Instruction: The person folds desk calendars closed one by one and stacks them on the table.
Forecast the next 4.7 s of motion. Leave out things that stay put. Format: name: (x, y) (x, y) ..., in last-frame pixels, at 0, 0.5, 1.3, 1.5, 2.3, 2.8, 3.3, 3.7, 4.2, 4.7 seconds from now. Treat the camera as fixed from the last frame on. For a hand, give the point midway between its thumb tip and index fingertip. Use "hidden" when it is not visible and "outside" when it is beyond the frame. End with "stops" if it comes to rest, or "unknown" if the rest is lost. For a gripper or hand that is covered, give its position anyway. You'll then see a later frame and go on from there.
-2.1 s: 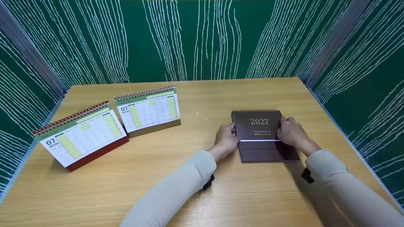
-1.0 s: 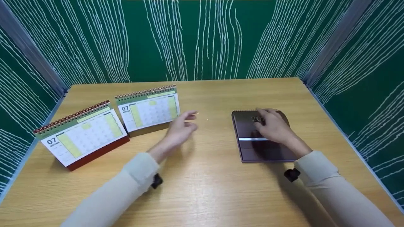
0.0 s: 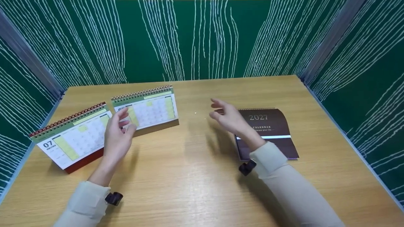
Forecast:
left hand: (140, 114) (134, 117) (132, 119) (131, 118) (134, 116) (136, 115) (135, 115) (135, 114) (130, 112) (130, 112)
right hand: (219, 104) (206, 101) (188, 98) (185, 96) (181, 94) (182, 93) (182, 91) (180, 90) (178, 86) (179, 83)

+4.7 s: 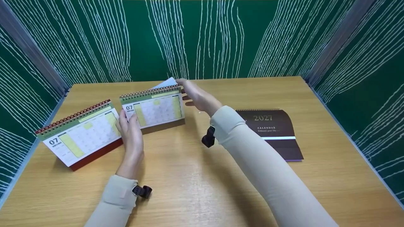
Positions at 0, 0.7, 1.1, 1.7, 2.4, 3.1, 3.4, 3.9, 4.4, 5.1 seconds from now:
white desk calendar with tan base: (154, 110) (153, 106) (153, 103) (152, 101) (152, 102) (154, 109) (156, 109) stops
right hand: (185, 83) (185, 77) (185, 76) (185, 77) (188, 79) (192, 83) (191, 84) (192, 92) stops

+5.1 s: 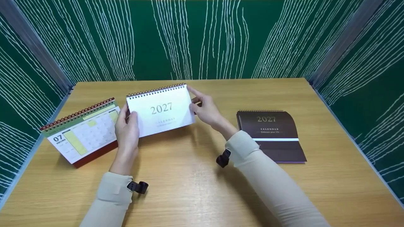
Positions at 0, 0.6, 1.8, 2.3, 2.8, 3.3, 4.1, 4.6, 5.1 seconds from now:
white desk calendar with tan base: (161, 110) (160, 109) (160, 109) (162, 110) (171, 112) (195, 116) (208, 120) (207, 122) (207, 123)
left hand: (137, 105) (140, 107) (141, 106) (143, 107) (150, 105) (172, 104) (188, 107) (188, 109) (187, 110)
right hand: (197, 94) (197, 94) (195, 90) (198, 90) (209, 92) (235, 98) (246, 102) (244, 105) (244, 106)

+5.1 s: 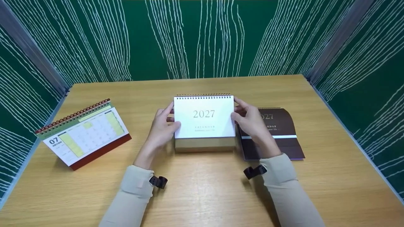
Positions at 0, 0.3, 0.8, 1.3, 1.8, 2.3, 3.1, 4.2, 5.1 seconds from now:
white desk calendar with tan base: (205, 122) (204, 123) (204, 125) (204, 126) (203, 126) (202, 129) (201, 131) stops
left hand: (184, 110) (185, 110) (185, 112) (185, 114) (185, 116) (186, 117) (186, 120) stops
right hand: (241, 104) (240, 104) (238, 105) (237, 110) (237, 112) (234, 115) (232, 118) (230, 122) (228, 119)

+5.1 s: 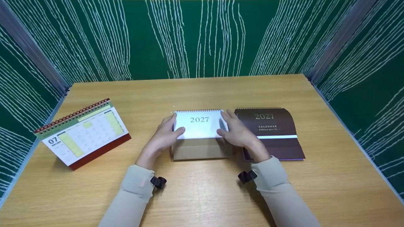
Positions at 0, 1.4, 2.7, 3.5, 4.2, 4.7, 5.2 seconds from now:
left hand: (188, 119) (202, 122) (202, 123) (202, 123) (202, 124) (201, 124) (190, 118)
right hand: (228, 119) (213, 121) (212, 123) (212, 123) (212, 123) (213, 122) (228, 114)

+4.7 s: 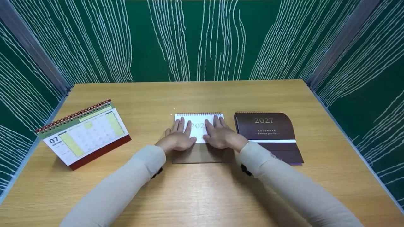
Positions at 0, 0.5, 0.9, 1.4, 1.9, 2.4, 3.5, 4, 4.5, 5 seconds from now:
white desk calendar with tan base: (200, 137) (201, 137) (200, 137) (200, 137) (200, 137) (198, 137) (211, 123) (237, 120) (255, 125) (264, 129)
left hand: (201, 126) (190, 120) (185, 123) (185, 126) (184, 129) (183, 129) (193, 114) (218, 112) (234, 117) (244, 123)
right hand: (213, 125) (228, 117) (232, 121) (229, 123) (226, 123) (225, 123) (245, 111) (272, 110) (287, 114) (295, 119)

